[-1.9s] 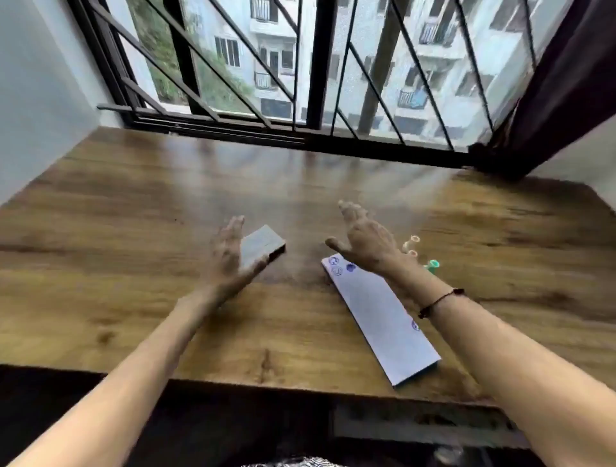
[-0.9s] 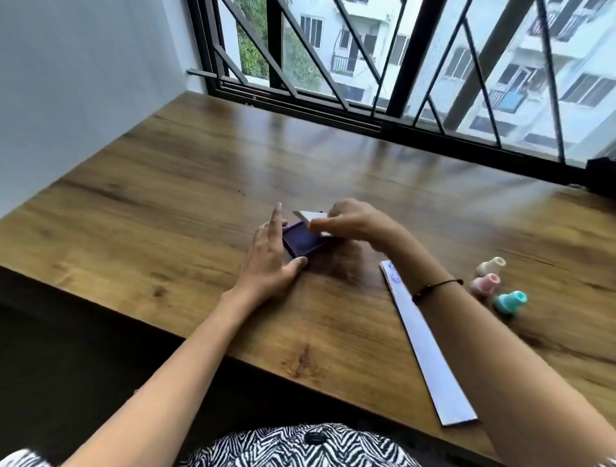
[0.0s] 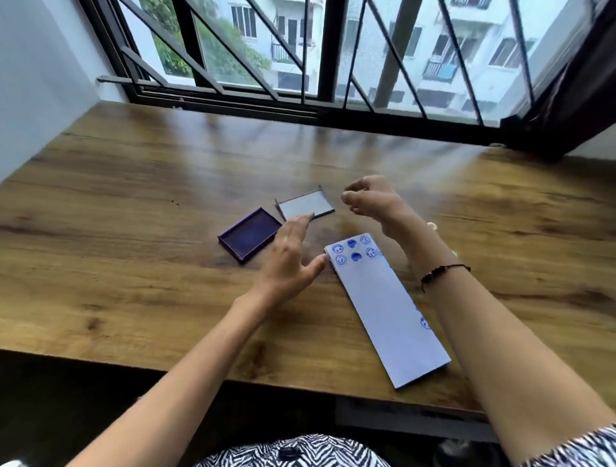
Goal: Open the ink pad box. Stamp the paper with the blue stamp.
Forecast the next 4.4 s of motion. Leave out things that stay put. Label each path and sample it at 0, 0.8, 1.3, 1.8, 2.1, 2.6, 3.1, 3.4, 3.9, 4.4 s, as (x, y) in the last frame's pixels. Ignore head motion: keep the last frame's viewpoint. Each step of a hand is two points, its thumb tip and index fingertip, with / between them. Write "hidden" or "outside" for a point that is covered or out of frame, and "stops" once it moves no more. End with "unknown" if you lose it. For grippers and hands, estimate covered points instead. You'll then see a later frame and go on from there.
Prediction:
blue stamp: hidden (447, 251) (341, 227) (246, 231) (242, 237) (242, 238) (356, 259) (355, 267) (341, 275) (342, 275)
blue stamp cap: hidden (438, 252) (329, 228) (206, 244) (208, 245) (210, 245) (321, 248) (326, 255) stops
left hand: (327, 254)/(311, 209) (404, 258)/(408, 238) (331, 232)/(335, 220) (210, 242)/(213, 235) (217, 246)/(220, 240) (224, 242)/(229, 244) (319, 248)/(323, 238) (326, 257)/(326, 246) stops
right hand: (342, 197)/(341, 196) (445, 250)/(447, 247) (342, 228)/(338, 224) (250, 225)/(242, 221) (244, 230)/(239, 222) (246, 234)/(242, 222) (352, 263)/(349, 253) (360, 269)/(353, 259) (350, 269)/(340, 255) (347, 271)/(341, 259)

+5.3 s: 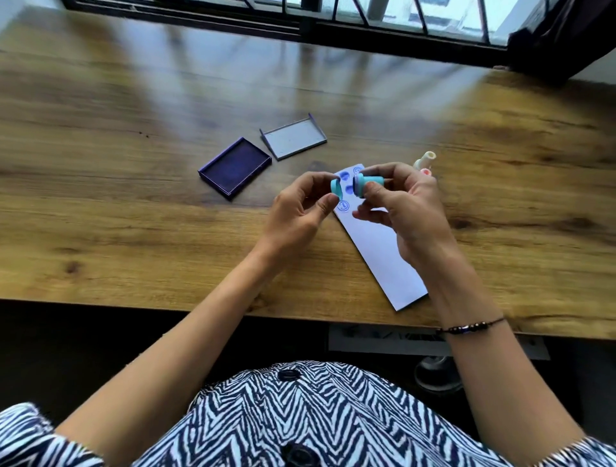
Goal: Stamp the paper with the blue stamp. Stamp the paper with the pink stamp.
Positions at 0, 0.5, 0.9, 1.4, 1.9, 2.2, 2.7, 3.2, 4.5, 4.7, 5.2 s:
blue stamp: (368, 184) (368, 186) (397, 197) (444, 205) (448, 205) (450, 205) stops
pink stamp: (425, 173) (425, 173) (425, 173) (425, 173) (425, 173) (409, 177) (315, 160) hidden (371, 169) (372, 188) (362, 200)
blue stamp cap: (336, 188) (350, 187) (379, 198) (429, 204) (435, 207) (439, 208) (444, 211) stops
pink stamp cap: (414, 186) (414, 186) (414, 186) (414, 186) (414, 186) (378, 178) (306, 161) (201, 180) (315, 171) (345, 176) (339, 177)
left hand: (340, 197)/(343, 177) (353, 200)/(356, 178) (380, 202)/(386, 196) (428, 206)/(433, 195) (404, 190)/(415, 176) (391, 184)/(393, 169) (312, 161)/(316, 160) (199, 179)/(201, 174) (318, 175)/(315, 168) (348, 181)/(344, 173) (342, 177)/(339, 173)
right hand: (362, 183)/(360, 176) (360, 181)/(363, 177) (390, 195)/(393, 191) (439, 200)/(442, 206) (428, 169)/(444, 164) (418, 167)/(412, 168) (306, 157)/(313, 154) (233, 152)/(229, 154) (363, 169)/(366, 160) (367, 190)/(367, 183) (360, 195)/(357, 191)

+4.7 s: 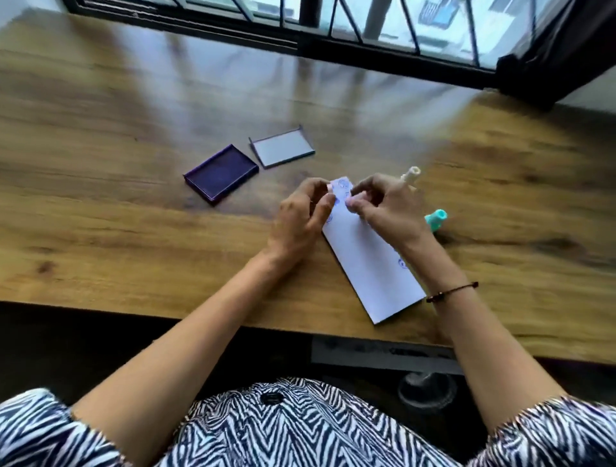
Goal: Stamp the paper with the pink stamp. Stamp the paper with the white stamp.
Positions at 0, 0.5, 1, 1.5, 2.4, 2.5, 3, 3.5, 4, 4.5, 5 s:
pink stamp: (356, 200) (345, 212) (337, 213) (350, 205) (358, 202) (363, 202) (411, 188) (420, 200) stops
white stamp: (410, 176) (410, 176) (410, 176) (410, 176) (410, 176) (410, 176) (410, 176) (410, 176) (368, 158) (236, 152) (259, 151)
pink stamp cap: (329, 188) (323, 188) (322, 186) (324, 188) (343, 200) (349, 200) (385, 204) (412, 208) stops
white stamp cap: (405, 185) (405, 185) (405, 185) (405, 185) (405, 185) (405, 185) (405, 185) (405, 185) (357, 159) (217, 178) (188, 182)
left hand: (331, 192)/(329, 184) (326, 188)/(324, 184) (324, 184)/(323, 183) (325, 186)/(324, 184) (347, 207)/(350, 191) (351, 207)/(356, 192) (388, 186)/(389, 173) (385, 178)/(390, 170) (358, 163)/(360, 156) (215, 179)/(221, 184) (190, 182)/(188, 180)
right hand: (351, 202)/(351, 195) (343, 207)/(341, 202) (342, 205)/(336, 200) (345, 205)/(340, 199) (349, 195)/(353, 194) (352, 194)/(357, 195) (413, 183)/(412, 184) (412, 168)/(430, 166) (363, 152)/(363, 151) (237, 149)/(229, 150) (220, 166)/(216, 165)

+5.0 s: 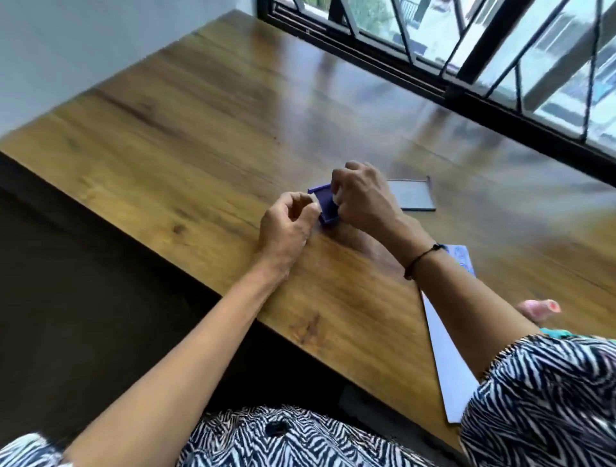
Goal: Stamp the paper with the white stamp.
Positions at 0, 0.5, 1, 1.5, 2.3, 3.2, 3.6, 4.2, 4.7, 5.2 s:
white stamp: (394, 199) (415, 205) (435, 211) (475, 281) hidden (498, 302) (496, 298) (496, 299) (507, 278) (506, 280)
white stamp cap: (314, 200) (322, 202) (350, 207) (458, 260) (452, 260) (454, 260) (468, 286) (484, 293) (501, 280) hidden
left hand: (319, 203)/(317, 201) (325, 207)/(321, 200) (357, 216)/(353, 208) (460, 269)/(454, 256) (456, 263)/(450, 256) (455, 264)/(453, 257) (467, 294)/(473, 285) (483, 297)/(495, 293) (493, 284)/(496, 270) (492, 272)/(494, 256)
right hand: (343, 194)/(339, 191) (344, 197)/(340, 193) (433, 206)/(435, 202) (475, 282)/(475, 273) (474, 278)/(465, 271) (498, 300)/(501, 299) (496, 291)/(503, 290) (495, 293)/(502, 294) (514, 280)/(516, 273) (529, 281)/(522, 275)

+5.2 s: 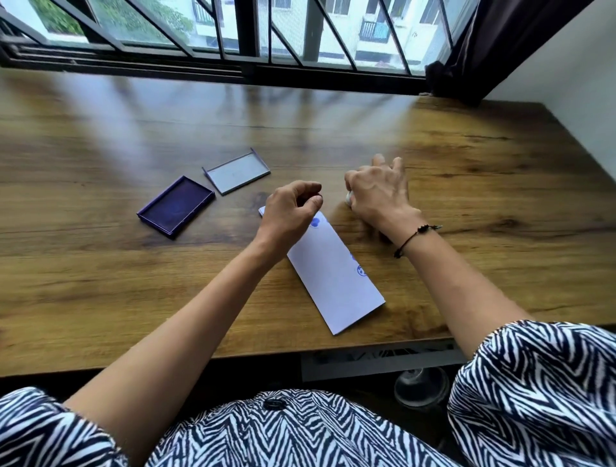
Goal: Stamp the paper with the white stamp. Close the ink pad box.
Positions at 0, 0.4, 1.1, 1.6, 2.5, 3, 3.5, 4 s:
grey ink pad lid: (236, 172) (236, 172) (248, 146) (189, 128) (148, 206) stops
left hand: (321, 196)/(319, 183) (276, 178)/(267, 151) (269, 159)/(241, 145) (232, 149)/(185, 105) (187, 244)/(108, 173) (184, 242)/(110, 172) (179, 239)/(106, 175) (168, 237)/(107, 178)
right hand: (357, 188)/(353, 187) (310, 160)/(318, 150) (268, 131)/(271, 148) (203, 119)/(188, 150) (156, 240)/(180, 198) (149, 232)/(172, 201) (148, 233)/(172, 203) (145, 231)/(178, 199)

